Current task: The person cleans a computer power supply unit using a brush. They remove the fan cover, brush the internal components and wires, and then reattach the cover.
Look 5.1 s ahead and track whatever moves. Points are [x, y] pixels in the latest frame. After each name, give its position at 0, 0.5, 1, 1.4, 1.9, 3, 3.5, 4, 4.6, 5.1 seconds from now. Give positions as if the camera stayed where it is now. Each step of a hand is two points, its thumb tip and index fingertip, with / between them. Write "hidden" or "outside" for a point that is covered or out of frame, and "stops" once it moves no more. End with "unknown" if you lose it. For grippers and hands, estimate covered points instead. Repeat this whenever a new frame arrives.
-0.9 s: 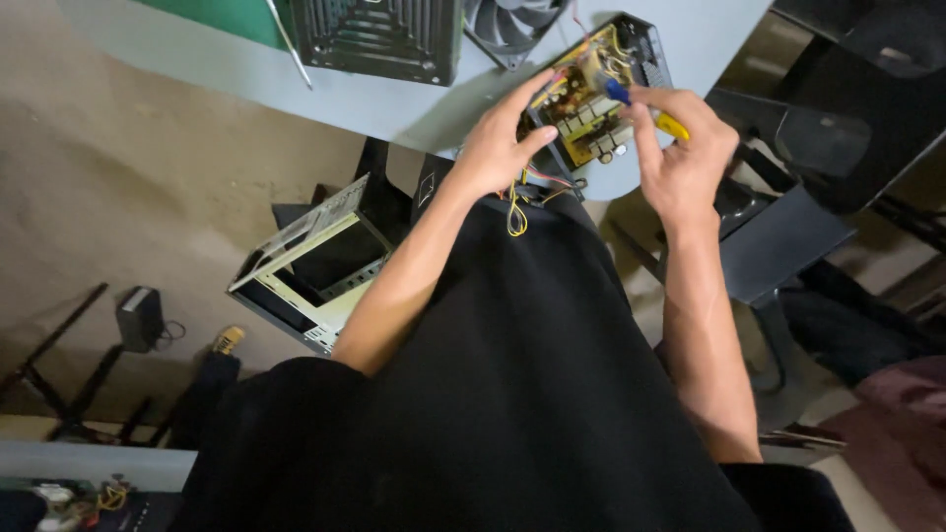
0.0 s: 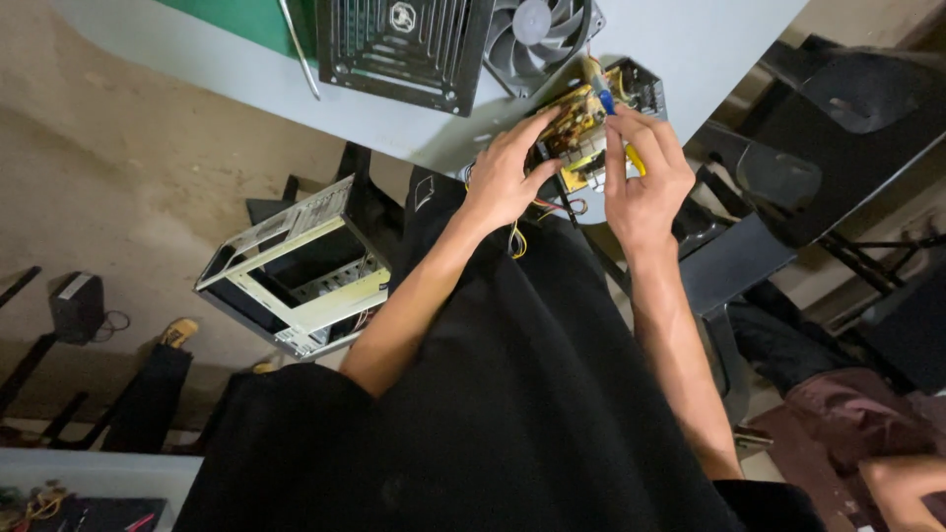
blue and yellow handled brush: [610, 109] [616, 85] [635, 121] [691, 231] [715, 258] [666, 239] [669, 239] [670, 235] [717, 231] [702, 242]
large black cooling fan: [532, 30] [532, 30] [532, 30] [572, 25] [618, 85] [614, 132] [604, 136] [606, 136] [614, 115] [607, 100]
open power supply unit with wires: [594, 130] [592, 152] stops
left hand: [558, 161]/[557, 109] [506, 119]/[522, 94] [532, 91]/[561, 53] [576, 82]/outside [605, 127]/[632, 13] [566, 165]/[627, 84] [556, 169]/[624, 91] [558, 171]/[619, 91] [556, 167]/[631, 45] [561, 146]/[636, 68]
right hand: [610, 128]/[603, 123] [614, 108]/[605, 101] [644, 140]/[630, 136] [700, 243]/[691, 234] [724, 281]/[720, 267] [689, 246]/[675, 236] [691, 249]/[674, 242] [699, 245]/[685, 230] [713, 244]/[694, 235] [702, 254]/[690, 249]

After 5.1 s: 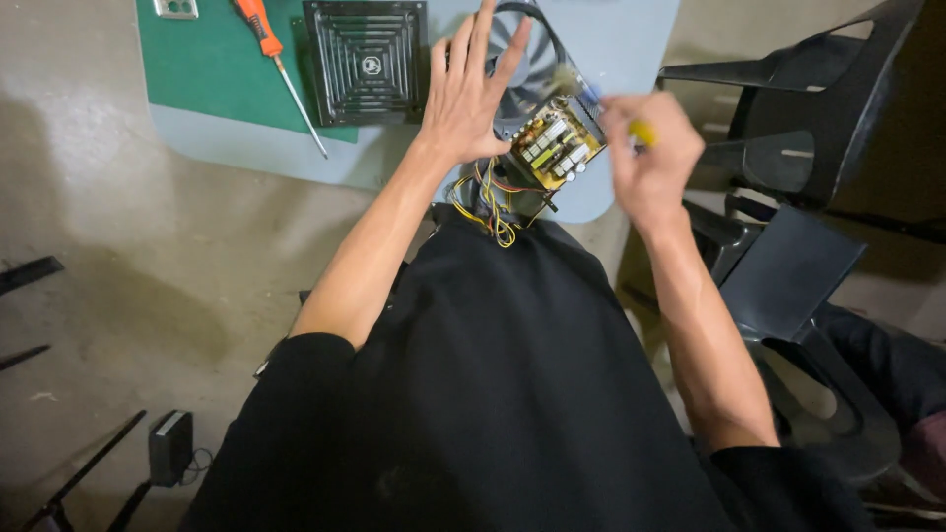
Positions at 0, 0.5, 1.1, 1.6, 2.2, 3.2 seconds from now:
blue and yellow handled brush: [600, 103] [607, 97] [578, 52] [595, 94] [574, 12] [611, 63]
left hand: [517, 137]/[523, 25] [510, 134]/[516, 27] [518, 148]/[514, 26] [524, 142]/[511, 26] [525, 145]/[509, 27] [524, 135]/[500, 10]
right hand: [604, 113]/[597, 118] [615, 104]/[604, 107] [575, 78]/[564, 82] [587, 93]/[586, 101] [578, 18]/[570, 15] [611, 72]/[605, 71]

